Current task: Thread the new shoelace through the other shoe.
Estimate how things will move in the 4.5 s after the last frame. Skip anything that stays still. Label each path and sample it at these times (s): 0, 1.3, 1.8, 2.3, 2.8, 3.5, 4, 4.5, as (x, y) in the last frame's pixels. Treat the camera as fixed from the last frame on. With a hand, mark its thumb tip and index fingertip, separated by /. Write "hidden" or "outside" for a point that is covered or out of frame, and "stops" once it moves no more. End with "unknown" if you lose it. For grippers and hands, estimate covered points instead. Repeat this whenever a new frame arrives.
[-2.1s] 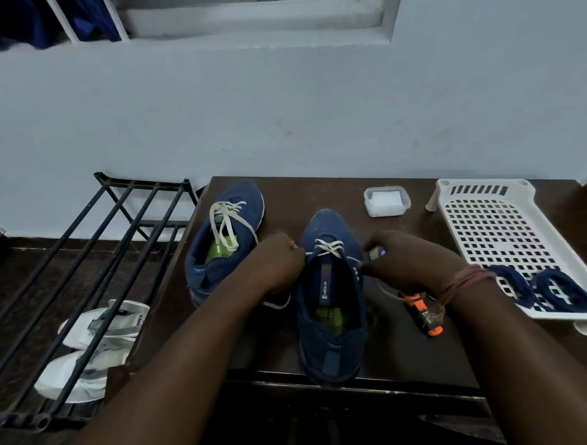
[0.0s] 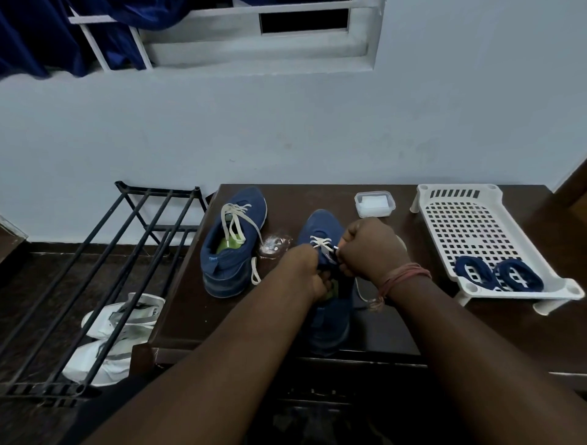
left hand: (318, 258)/(329, 256) (315, 255)/(307, 249) (304, 248)/(312, 250) (314, 251)/(317, 256) (319, 248)/(312, 252) (314, 249)/(317, 252) (315, 257)/(320, 260) (319, 254)/(319, 258)
right hand: (345, 244)/(343, 249) (335, 249)/(339, 253) (328, 256)/(332, 260) (334, 253)/(332, 254) (327, 254)/(322, 261) (330, 253)/(329, 254) (334, 256)/(334, 250) (333, 250)/(331, 254)

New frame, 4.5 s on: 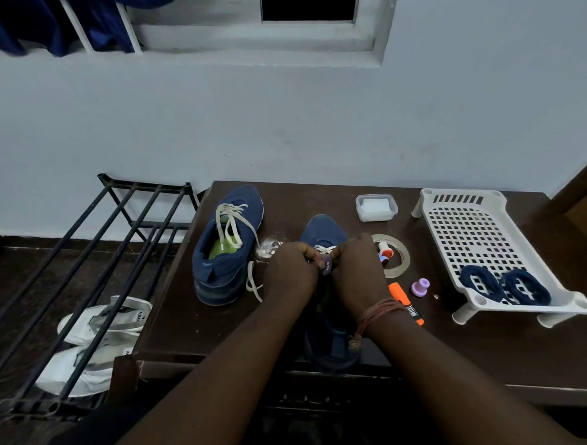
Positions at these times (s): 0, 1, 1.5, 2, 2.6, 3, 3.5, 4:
left hand: (320, 261)/(321, 266) (317, 260)/(322, 271) (321, 260)/(322, 266) (317, 258)/(318, 260) (318, 261)/(316, 260) (313, 256)/(318, 259) (319, 259)/(319, 264) (314, 243)/(310, 249)
right hand: (336, 257)/(334, 261) (337, 260)/(334, 263) (344, 257)/(340, 255) (344, 257)/(340, 264) (340, 265)/(335, 267) (339, 259)/(335, 260) (334, 260)/(333, 262) (337, 244)/(334, 240)

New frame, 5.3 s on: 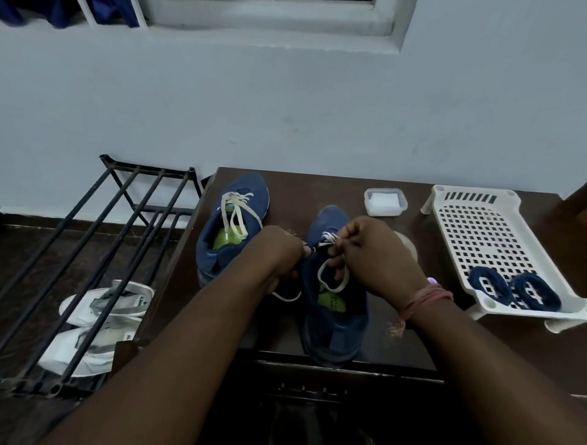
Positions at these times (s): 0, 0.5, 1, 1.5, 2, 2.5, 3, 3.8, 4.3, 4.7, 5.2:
white shoelace: (327, 244) (322, 243) (315, 251) (326, 245) (333, 246) (332, 246) (333, 246) (323, 243) (335, 245) stops
left hand: (309, 250)/(306, 251) (306, 251)/(309, 249) (304, 243)/(313, 247) (279, 219)/(290, 214) (310, 217)/(300, 242) (251, 187)/(249, 207) (302, 255)/(295, 266) (269, 195)/(273, 181) (333, 218)/(329, 202) (316, 220)/(324, 223) (322, 243)/(325, 246)
right hand: (346, 243)/(337, 250) (330, 241)/(331, 254) (325, 246)/(324, 254) (344, 238)/(342, 238) (360, 252)/(367, 254) (361, 253)/(366, 251) (360, 251)/(367, 256) (344, 217)/(343, 235) (342, 231)/(334, 234) (341, 271)/(355, 247) (353, 259)/(358, 265)

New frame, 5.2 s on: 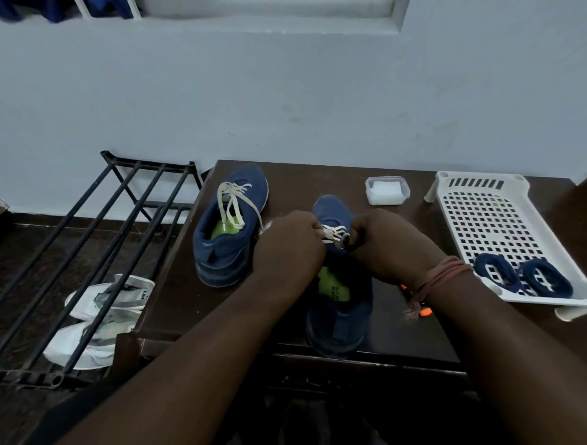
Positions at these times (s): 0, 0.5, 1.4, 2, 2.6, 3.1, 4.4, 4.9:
white shoelace: (335, 235) (338, 234) (339, 233) (334, 232) (332, 234) (330, 235) (331, 236) (348, 231)
left hand: (319, 231)/(323, 235) (339, 240)/(332, 245) (337, 236)/(327, 245) (353, 264)/(336, 252) (338, 243)/(326, 258) (330, 252)/(337, 258) (306, 214)/(303, 233) (325, 231)/(315, 244)
right hand: (352, 247)/(356, 252) (351, 249)/(353, 252) (350, 245)/(351, 249) (348, 251)/(343, 261) (353, 242)/(347, 246) (343, 246)/(341, 246) (364, 242)/(373, 241) (461, 113)/(466, 139)

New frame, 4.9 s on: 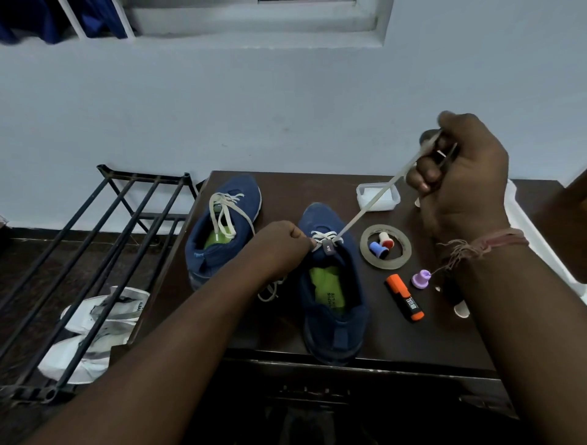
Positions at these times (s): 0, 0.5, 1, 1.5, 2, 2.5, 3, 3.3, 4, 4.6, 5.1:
white shoelace: (335, 238) (326, 227) (327, 237) (334, 242) (342, 243) (334, 239) (327, 246) (326, 245) stops
left hand: (314, 239)/(305, 251) (327, 197)/(329, 187) (319, 212)/(329, 189) (331, 237)/(330, 245) (342, 244)/(342, 248) (338, 242)/(335, 234) (300, 244)/(304, 253) (293, 246)/(294, 257) (298, 243)/(297, 250) (301, 240)/(294, 252) (301, 243)/(289, 256)
right hand: (436, 123)/(441, 147) (344, 183)/(324, 193) (341, 216)/(336, 214) (352, 240)/(355, 248) (362, 244)/(357, 249) (354, 242)/(351, 253) (359, 236)/(359, 244) (371, 204)/(363, 219) (368, 248)/(370, 256) (382, 244)/(392, 257) (359, 256)/(359, 266)

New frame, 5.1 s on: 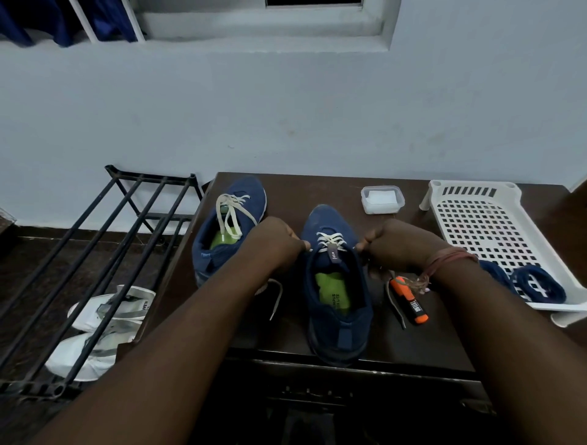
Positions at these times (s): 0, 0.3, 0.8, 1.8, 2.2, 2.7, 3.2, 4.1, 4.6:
white shoelace: (331, 242) (328, 242) (329, 238) (349, 233) (363, 238) (351, 231) (342, 230) (332, 235) (331, 234)
left hand: (306, 244)/(294, 257) (267, 239)/(258, 246) (266, 231)/(258, 240) (334, 206)/(335, 198) (339, 221)/(340, 238) (334, 226)/(340, 227) (333, 213)/(341, 213) (348, 244)/(323, 253) (336, 239)/(324, 251)
right hand: (364, 258)/(364, 268) (385, 260)/(378, 257) (386, 251)/(392, 260) (358, 183)/(352, 169) (374, 203)/(364, 194) (364, 194)/(353, 188) (372, 198)/(362, 194) (353, 242)/(356, 252) (356, 239)/(354, 249)

